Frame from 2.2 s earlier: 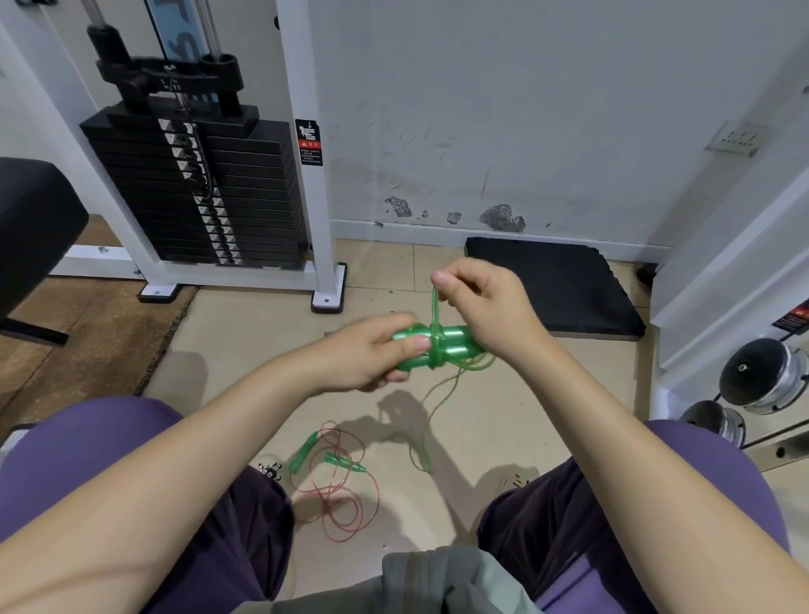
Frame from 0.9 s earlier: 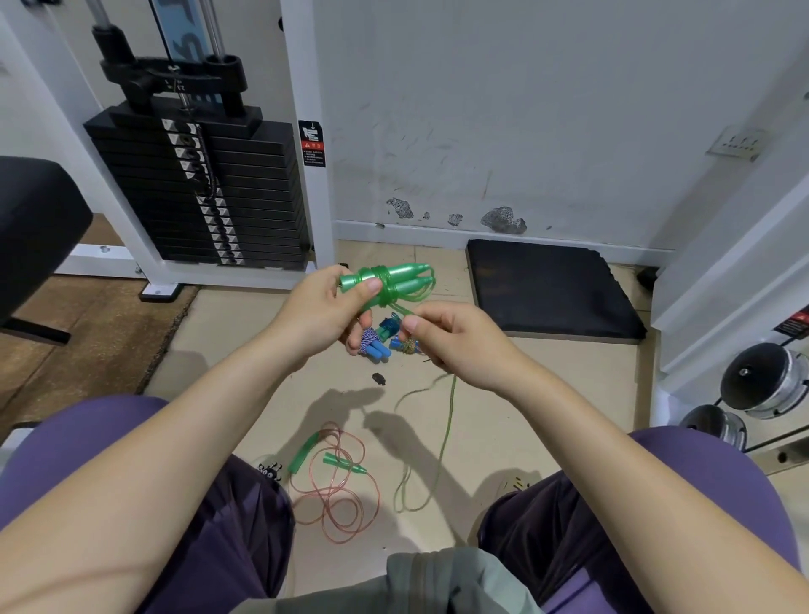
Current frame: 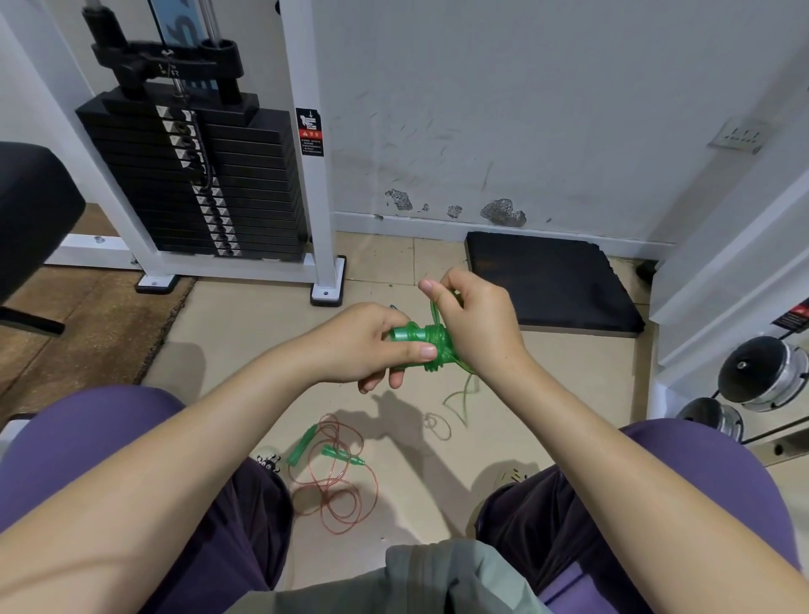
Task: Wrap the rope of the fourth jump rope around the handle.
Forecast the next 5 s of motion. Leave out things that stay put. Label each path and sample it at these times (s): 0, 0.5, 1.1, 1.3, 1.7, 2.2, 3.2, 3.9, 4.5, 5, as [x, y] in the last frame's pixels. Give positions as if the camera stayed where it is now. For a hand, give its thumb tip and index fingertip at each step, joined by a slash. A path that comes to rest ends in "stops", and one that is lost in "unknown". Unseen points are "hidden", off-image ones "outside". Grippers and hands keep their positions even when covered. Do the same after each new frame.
green jump rope with green handles: [432, 343] [423, 320] [428, 342] [426, 345] [423, 357] [424, 327] [421, 361] [410, 354] [388, 282] [344, 250]
left hand: [435, 351]/[412, 362] [415, 325]/[410, 328] [412, 352]/[402, 355] [419, 355]/[411, 356] [429, 346]/[405, 383] [418, 324]/[401, 354] [421, 360]/[394, 378] [441, 371]/[415, 385] [408, 289]/[406, 275] [373, 266]/[354, 264]
right hand: [424, 279]/[445, 308] [435, 268]/[431, 300] [431, 276]/[439, 297] [427, 280]/[440, 308] [410, 290]/[419, 309] [434, 266]/[419, 316] [407, 315]/[424, 333] [388, 326]/[411, 341] [412, 299]/[400, 328] [408, 315]/[418, 336]

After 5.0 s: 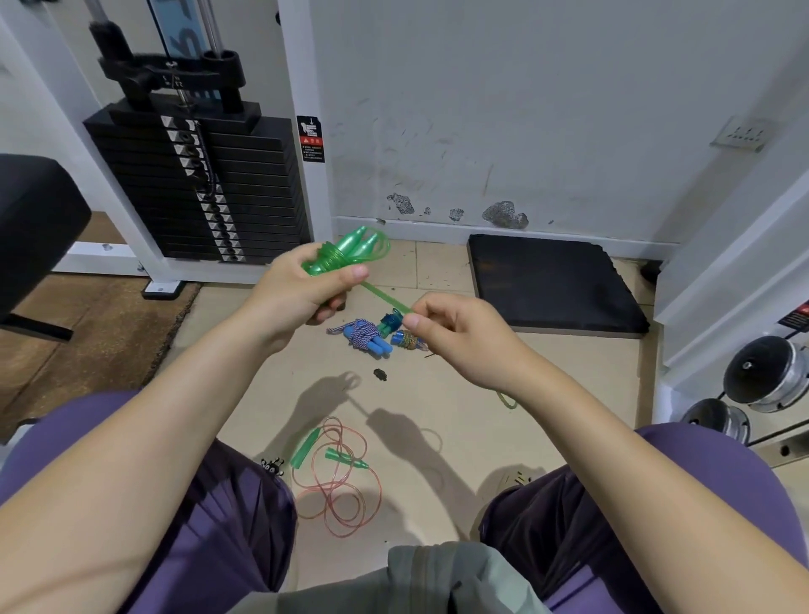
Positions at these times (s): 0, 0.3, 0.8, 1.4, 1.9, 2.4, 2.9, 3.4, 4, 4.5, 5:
green jump rope with green handles: [341, 254] [393, 333] [414, 335] [366, 263] [371, 282] [408, 345] [403, 346] [386, 345] [396, 374] [391, 360] [395, 359]
left hand: [370, 270]/[352, 269] [406, 362]/[393, 350] [442, 346]/[422, 351] [387, 256]/[380, 262] [389, 273]/[379, 292] [428, 367]/[430, 344] [419, 335]/[414, 344] [406, 320]/[397, 343] [417, 358]/[414, 361] [406, 348]/[409, 352] [407, 347]/[411, 352]
right hand: [405, 318]/[415, 338] [425, 311]/[428, 324] [414, 309]/[429, 306] [411, 305]/[417, 316] [417, 309]/[420, 321] [415, 323]/[418, 328] [433, 323]/[440, 337] [450, 293]/[435, 281] [419, 348]/[421, 349] [437, 368]/[441, 361] [426, 328]/[429, 327]

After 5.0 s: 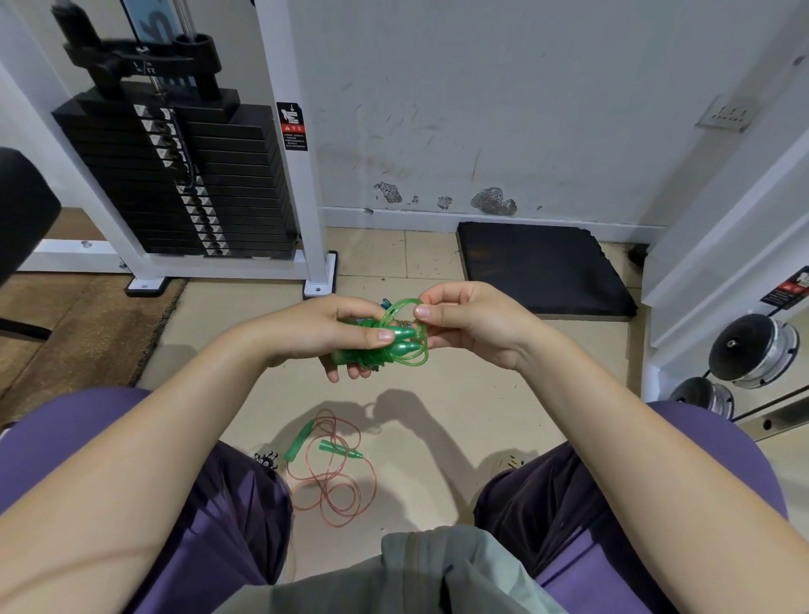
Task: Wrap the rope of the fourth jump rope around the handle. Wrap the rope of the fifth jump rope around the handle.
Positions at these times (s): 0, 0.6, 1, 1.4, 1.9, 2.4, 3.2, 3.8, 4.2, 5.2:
green jump rope with green handles: [383, 347] [383, 321] [372, 309] [377, 299] [379, 326] [373, 317] [390, 288] [397, 343] [401, 352] [401, 352]
red jump rope with green handles: [330, 466] [330, 466] [330, 466] [330, 466] [330, 466] [330, 466] [330, 466] [330, 466] [335, 465] [366, 357]
left hand: [395, 334]/[399, 340] [394, 306]/[395, 310] [383, 290]/[377, 307] [395, 300]/[392, 299] [399, 299]/[391, 321] [394, 305]/[389, 313] [402, 283]/[377, 281] [389, 337]/[376, 334] [329, 404]/[319, 400] [349, 303]/[345, 319]
right hand: [413, 315]/[416, 314] [410, 307]/[408, 311] [414, 309]/[414, 315] [404, 305]/[413, 319] [452, 273]/[447, 279] [426, 273]/[453, 286] [452, 253]/[471, 266] [417, 328]/[428, 321] [370, 400]/[377, 404] [393, 320]/[394, 321]

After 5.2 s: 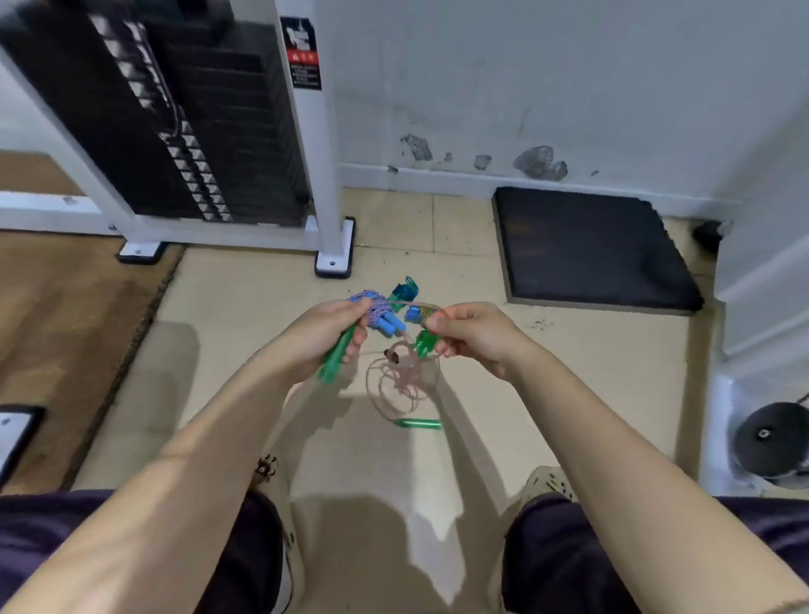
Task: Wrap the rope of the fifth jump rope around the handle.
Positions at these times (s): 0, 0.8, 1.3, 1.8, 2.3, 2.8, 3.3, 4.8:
red jump rope with green handles: [392, 377] [494, 513] [472, 482] [455, 465] [418, 491] [424, 480] [404, 460] [409, 487]
left hand: [370, 303]/[366, 324] [540, 432]/[512, 409] [459, 287]/[447, 302] [487, 378]/[480, 391] [477, 355]/[461, 396] [425, 328]/[393, 372] [408, 326]/[390, 364] [429, 357]/[437, 381]
right hand: [427, 327]/[428, 329] [490, 318]/[484, 334] [473, 335]/[466, 329] [503, 300]/[501, 310] [464, 380]/[474, 350] [511, 349]/[535, 312] [532, 297]/[522, 299] [518, 301]/[545, 301]

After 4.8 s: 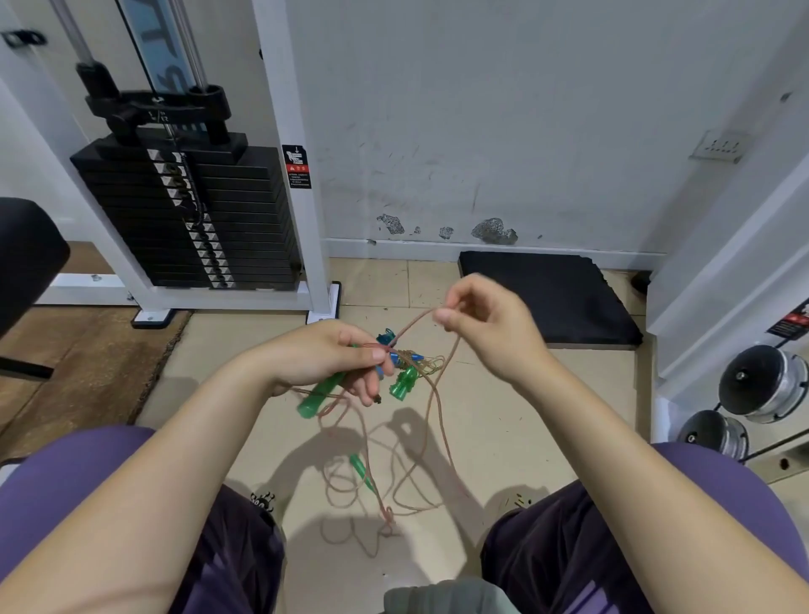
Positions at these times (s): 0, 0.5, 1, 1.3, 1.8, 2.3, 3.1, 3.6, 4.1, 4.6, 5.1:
red jump rope with green handles: [367, 430] [356, 424] [374, 421] [369, 413] [396, 406] [402, 425] [394, 415] [390, 416] [385, 400] [389, 419] [381, 400]
left hand: [382, 356]/[389, 373] [402, 351]/[402, 366] [367, 317]/[378, 331] [364, 286]/[378, 284] [395, 328]/[392, 280] [380, 320]/[363, 277] [383, 306]/[371, 342] [376, 324]/[373, 316] [355, 302]/[346, 323] [397, 343]/[395, 328] [330, 279]/[339, 291]
right hand: [435, 314]/[449, 312] [395, 372]/[408, 346] [432, 331]/[435, 324] [396, 379]/[403, 372] [398, 355]/[398, 359] [394, 390]/[402, 388] [432, 328]/[434, 338] [423, 329]/[426, 335] [468, 318]/[460, 326] [418, 339]/[409, 344] [450, 316]/[449, 333]

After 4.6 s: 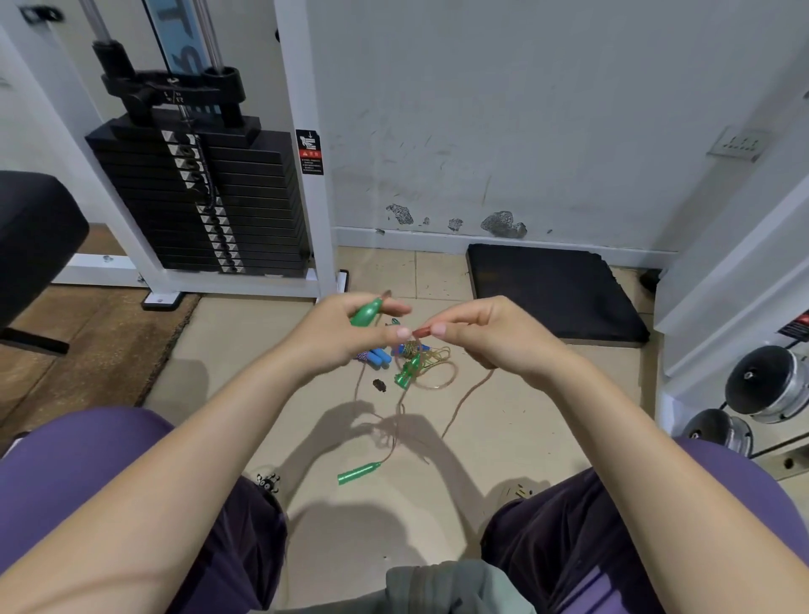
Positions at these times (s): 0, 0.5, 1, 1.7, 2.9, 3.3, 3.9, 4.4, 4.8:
red jump rope with green handles: [399, 403] [392, 384] [370, 392] [406, 410] [391, 387] [381, 395] [377, 395] [381, 392] [389, 387]
left hand: [409, 329]/[407, 313] [345, 263]/[353, 276] [355, 271]/[360, 284] [410, 324]/[399, 320] [387, 308]/[372, 332] [404, 316]/[395, 341] [403, 323]/[391, 342] [410, 326]/[400, 344] [399, 325]/[392, 336]
right hand: [431, 325]/[421, 330] [462, 303]/[461, 320] [439, 342]/[437, 356] [423, 335]/[421, 346] [468, 297]/[474, 283] [404, 354]/[411, 341] [405, 375]/[411, 330] [406, 350]/[421, 345] [436, 319]/[447, 305]

